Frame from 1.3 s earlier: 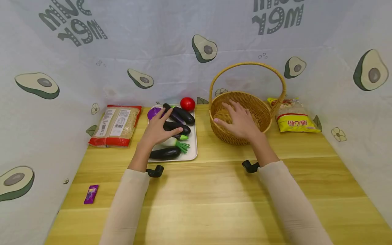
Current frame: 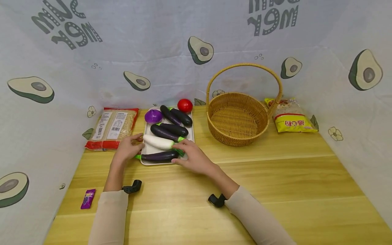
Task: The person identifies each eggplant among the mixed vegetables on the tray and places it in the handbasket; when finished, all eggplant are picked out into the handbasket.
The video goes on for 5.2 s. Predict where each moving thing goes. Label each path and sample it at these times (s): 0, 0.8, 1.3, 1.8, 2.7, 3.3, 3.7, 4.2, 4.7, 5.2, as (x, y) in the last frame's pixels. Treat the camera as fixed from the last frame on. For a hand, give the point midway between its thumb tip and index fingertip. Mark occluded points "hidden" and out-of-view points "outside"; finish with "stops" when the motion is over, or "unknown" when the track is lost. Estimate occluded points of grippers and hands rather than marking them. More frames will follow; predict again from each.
dark purple eggplant with green stem: (159, 157) (160, 155) (161, 154) (178, 136) (233, 112) stops
right hand: (178, 155) (173, 158) (177, 155) (197, 138) (250, 113) (251, 111) (250, 110) (249, 107) (229, 116) (200, 131)

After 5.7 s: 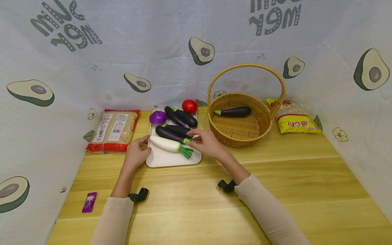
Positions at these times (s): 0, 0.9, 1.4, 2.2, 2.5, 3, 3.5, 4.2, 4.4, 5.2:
dark purple eggplant with green stem: (171, 135) (169, 136) (168, 137) (173, 134) (183, 130) (220, 119) (233, 117) stops
right hand: (194, 140) (187, 142) (184, 142) (193, 137) (204, 131) (240, 120) (255, 117) (249, 117) (250, 115) (218, 125)

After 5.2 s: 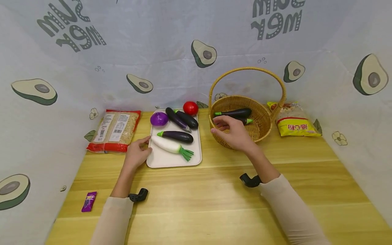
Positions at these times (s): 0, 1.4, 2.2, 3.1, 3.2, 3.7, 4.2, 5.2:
dark purple eggplant with green stem: (176, 136) (176, 136) (177, 136) (184, 128) (187, 127) (210, 121) (236, 120) (235, 128)
right hand: (219, 126) (195, 136) (192, 136) (199, 130) (203, 128) (228, 122) (254, 122) (250, 124)

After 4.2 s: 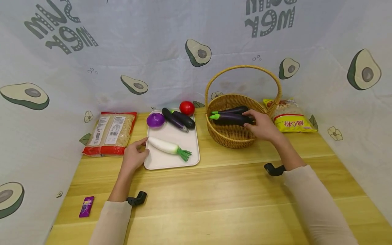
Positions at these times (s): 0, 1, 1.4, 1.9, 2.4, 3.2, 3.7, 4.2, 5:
dark purple eggplant with green stem: (233, 119) (232, 127) stops
right hand: (251, 120) (247, 122) (235, 121) (206, 124) (193, 128) (188, 127) (185, 128) (186, 129) (194, 127)

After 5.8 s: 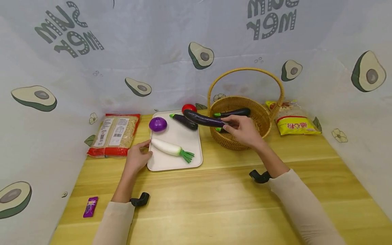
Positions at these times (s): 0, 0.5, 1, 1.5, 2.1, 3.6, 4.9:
long slender purple eggplant: (204, 120) (233, 124) (235, 132) (235, 135) stops
right hand: (230, 124) (259, 127) (258, 134) (254, 134) (240, 124) (196, 124) (193, 124)

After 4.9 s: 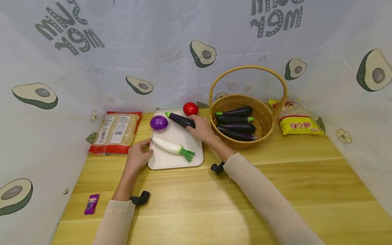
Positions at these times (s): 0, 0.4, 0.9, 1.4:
dark purple eggplant with green stem: (181, 120) (187, 119) (218, 119) (239, 116)
right hand: (194, 123) (202, 121) (235, 120) (258, 116)

